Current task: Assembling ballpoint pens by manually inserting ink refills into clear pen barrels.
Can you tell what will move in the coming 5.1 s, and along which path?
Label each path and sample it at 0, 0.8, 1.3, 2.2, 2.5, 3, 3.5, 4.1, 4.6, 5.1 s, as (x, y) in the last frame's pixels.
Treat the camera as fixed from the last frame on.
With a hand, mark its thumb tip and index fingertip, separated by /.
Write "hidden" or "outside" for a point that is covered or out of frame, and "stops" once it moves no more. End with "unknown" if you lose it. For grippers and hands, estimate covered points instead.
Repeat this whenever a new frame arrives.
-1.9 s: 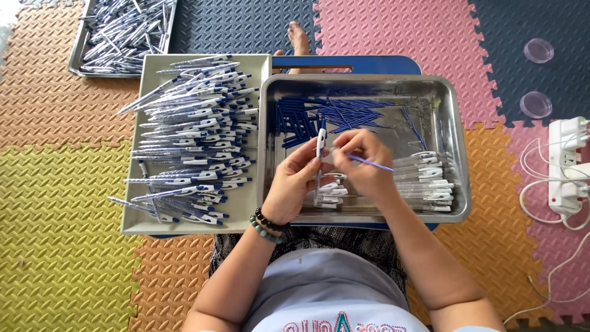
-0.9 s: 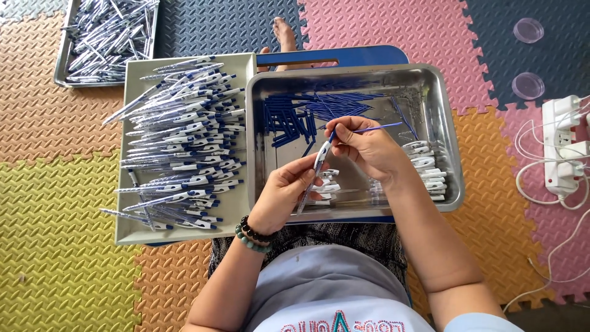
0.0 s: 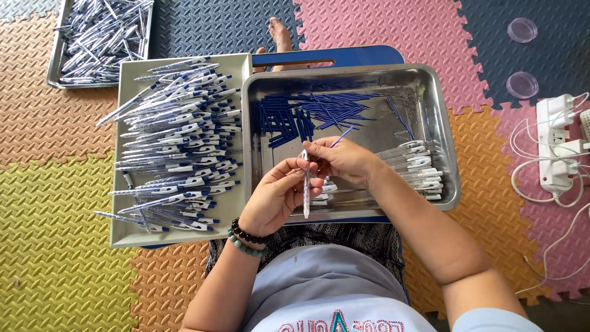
thin blue ink refill: (336, 141) (345, 112) (351, 93) (397, 97) (402, 105) (357, 78) (346, 91) (354, 113) (353, 132) (344, 139)
clear pen barrel with white clip: hidden hidden hidden hidden hidden hidden (170, 184) (208, 156) (304, 153) (306, 156)
left hand: (302, 170)/(310, 164) (300, 170)/(308, 162) (308, 183)/(317, 169) (218, 171)/(225, 157) (159, 192)/(159, 182) (174, 211)/(182, 206) (199, 182)/(195, 174) (209, 143)/(217, 122) (302, 147)/(291, 118) (308, 156)/(298, 128)
right hand: (303, 143)/(303, 159) (326, 124)/(326, 131) (342, 117)/(338, 118) (402, 116)/(404, 112) (403, 120)/(408, 120) (365, 99)/(368, 93) (350, 113)/(350, 110) (324, 133)/(330, 127) (318, 136)/(326, 130) (310, 144)/(319, 139)

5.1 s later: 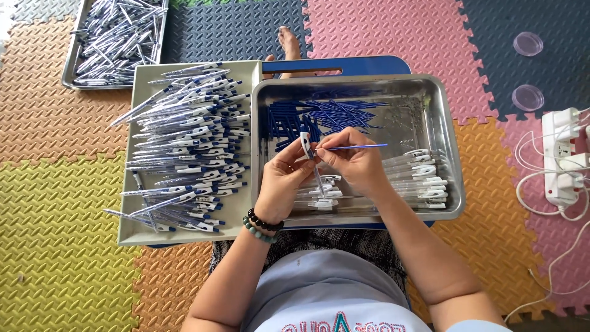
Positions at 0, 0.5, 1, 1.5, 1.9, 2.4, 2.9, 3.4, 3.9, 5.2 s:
thin blue ink refill: (352, 148) (346, 159) (347, 164) (342, 171) (342, 155) (363, 147) (375, 144) (386, 128) (348, 147) hidden
clear pen barrel with white clip: (313, 163) (312, 165) (310, 167) (310, 167) (306, 176) (320, 187) (322, 193) (318, 198) (316, 191) (305, 183)
short blue pen plunger: hidden hidden hidden (305, 129) (303, 131) (328, 146) (338, 143) (361, 144) hidden hidden
left hand: (315, 163)/(307, 136) (315, 166)/(308, 137) (318, 167)/(307, 138) (318, 168)/(308, 140) (316, 168)/(305, 140) (327, 182)/(323, 156) (328, 187)/(328, 163) (324, 189)/(324, 161) (313, 178)/(314, 156) (298, 190)/(308, 184)
right hand: (319, 151)/(327, 146) (312, 159)/(319, 154) (311, 161)/(317, 158) (310, 164)/(314, 163) (328, 150)/(332, 143) (328, 140)/(330, 149) (342, 129)/(334, 131) (357, 129)/(359, 130) (317, 143)/(316, 159) (310, 158)/(321, 157)

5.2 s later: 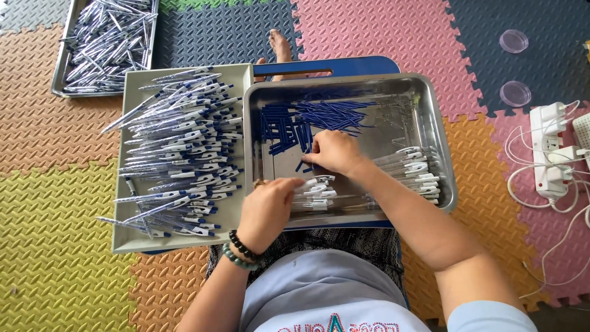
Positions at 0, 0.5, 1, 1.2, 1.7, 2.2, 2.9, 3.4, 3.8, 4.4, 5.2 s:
thin blue ink refill: hidden (388, 95) (426, 98) (409, 106) (397, 106) (377, 109) (341, 129) (336, 139) (333, 144) (328, 166) (351, 133)
clear pen barrel with white clip: (299, 183) (297, 160) stops
clear pen barrel with white clip: hidden hidden hidden (160, 207) (163, 207) (212, 183) (303, 156) (306, 159) (307, 160) (306, 162) (315, 185)
short blue pen plunger: hidden hidden hidden hidden hidden (225, 153) (290, 119) (296, 121) (297, 122) (299, 125) (324, 144)
left hand: (293, 191)/(303, 184) (237, 182)/(242, 167) (154, 209)/(151, 195) (162, 228)/(163, 215) (177, 220)/(180, 212) (219, 191)/(216, 180) (304, 158)/(300, 136) (308, 164)/(308, 138) (309, 165)/(308, 139) (307, 165)/(307, 142) (316, 186)/(323, 163)
right hand: (304, 158)/(315, 157) (386, 110)/(390, 104) (417, 103)/(424, 104) (405, 122)/(406, 119) (395, 119)/(396, 115) (367, 118)/(369, 117) (318, 142)/(324, 136) (311, 145)/(318, 144) (309, 147)/(317, 145) (307, 158)/(304, 157) (323, 140)/(320, 144)

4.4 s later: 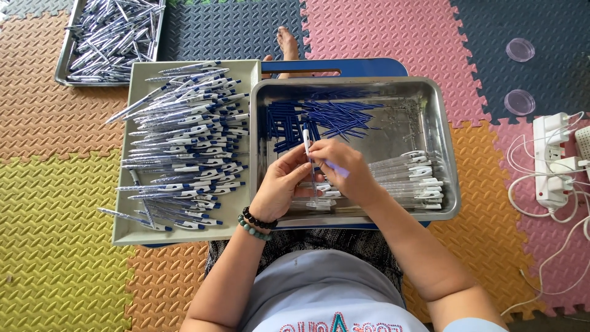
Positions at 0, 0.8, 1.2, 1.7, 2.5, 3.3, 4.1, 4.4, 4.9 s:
thin blue ink refill: (332, 166) (357, 134) (360, 136) (360, 134) (363, 135) (378, 124) (347, 106) (345, 127) (369, 99)
clear pen barrel with white clip: (310, 161) (317, 185) (316, 187) (316, 189) (313, 191) (301, 213) (299, 207) stops
short blue pen plunger: (304, 124) (329, 144) (330, 142) (330, 146) (329, 146) (341, 133) hidden hidden hidden
thin blue ink refill: hidden hidden hidden hidden hidden (328, 157) (311, 154) (313, 148) (341, 121)
left hand: (311, 165)/(312, 141) (319, 186)/(326, 163) (317, 187)/(326, 163) (317, 191)/(325, 166) (314, 191)/(324, 168) (302, 212)/(319, 170) (297, 206)/(308, 162) (299, 204)/(309, 161) (297, 205)/(310, 166)
right hand: (311, 158)/(308, 156) (328, 140)/(325, 144) (333, 137)/(323, 136) (329, 137)/(329, 143) (331, 139)/(325, 140) (343, 118)/(345, 129) (314, 106)/(321, 98) (309, 138)/(314, 145) (336, 105)/(346, 114)

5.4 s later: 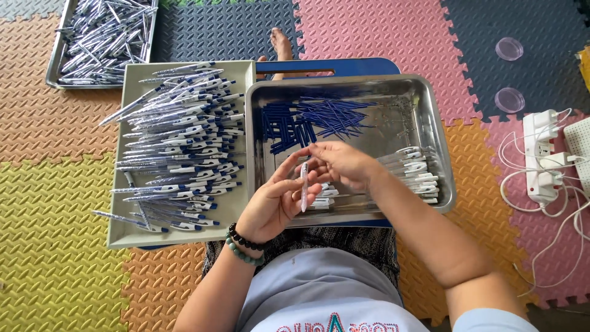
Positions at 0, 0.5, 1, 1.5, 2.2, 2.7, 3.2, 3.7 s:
clear pen barrel with white clip: (307, 159) (307, 159) (307, 159) (294, 157) (281, 155) (302, 170) stops
clear pen barrel with white clip: (304, 187) (293, 192) (297, 189) stops
clear pen barrel with white clip: hidden hidden hidden hidden hidden (172, 188) (176, 186) (235, 156)
left hand: (301, 182)/(306, 152) (293, 182)/(301, 169) (300, 196)/(307, 191) (248, 180)/(254, 170) (157, 203)/(156, 186) (171, 199)/(172, 182) (177, 189)/(179, 184) (243, 172)/(222, 131)
right hand: (308, 145)/(300, 152) (311, 161)/(301, 159) (400, 111)/(403, 106) (322, 154)/(322, 149) (312, 157)/(314, 150) (336, 129)/(340, 125) (338, 125)/(339, 123) (315, 152)/(313, 151)

